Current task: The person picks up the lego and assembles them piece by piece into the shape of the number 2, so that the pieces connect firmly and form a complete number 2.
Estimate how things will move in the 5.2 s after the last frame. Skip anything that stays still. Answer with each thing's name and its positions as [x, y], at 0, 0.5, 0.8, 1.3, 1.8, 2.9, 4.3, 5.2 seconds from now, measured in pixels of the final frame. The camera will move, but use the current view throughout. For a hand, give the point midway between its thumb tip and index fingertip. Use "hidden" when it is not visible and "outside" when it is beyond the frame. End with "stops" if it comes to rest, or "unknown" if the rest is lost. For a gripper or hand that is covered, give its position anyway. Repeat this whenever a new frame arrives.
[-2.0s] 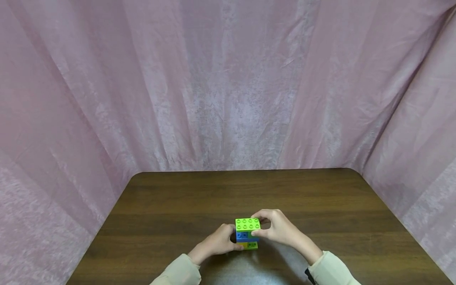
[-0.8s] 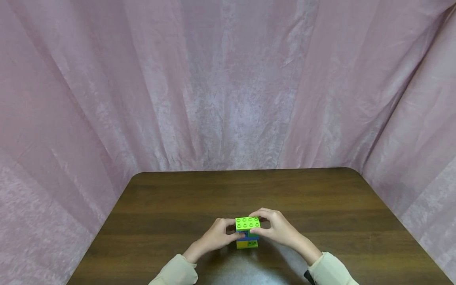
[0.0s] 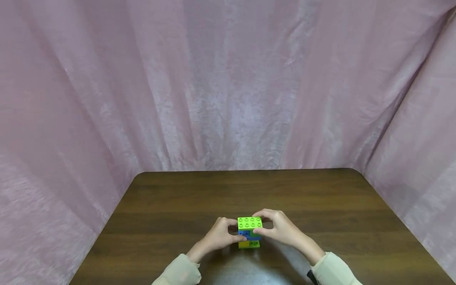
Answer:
left hand: [245, 233] [245, 234] [244, 234] [243, 233] [244, 233] [240, 236] [236, 232] [236, 234]
right hand: [250, 223] [249, 225] [249, 224] [249, 224] [249, 222] [255, 219] [254, 211] [253, 212]

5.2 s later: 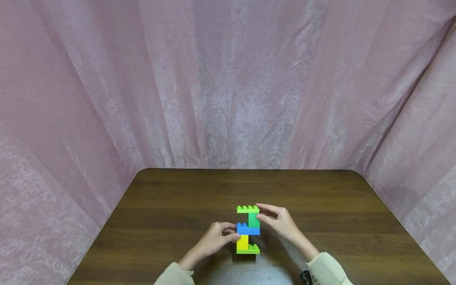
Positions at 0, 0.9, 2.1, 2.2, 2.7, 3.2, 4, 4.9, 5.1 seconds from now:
left hand: [238, 230] [237, 229] [239, 237] stops
right hand: [254, 210] [251, 217] [253, 221] [253, 221] [251, 222] stops

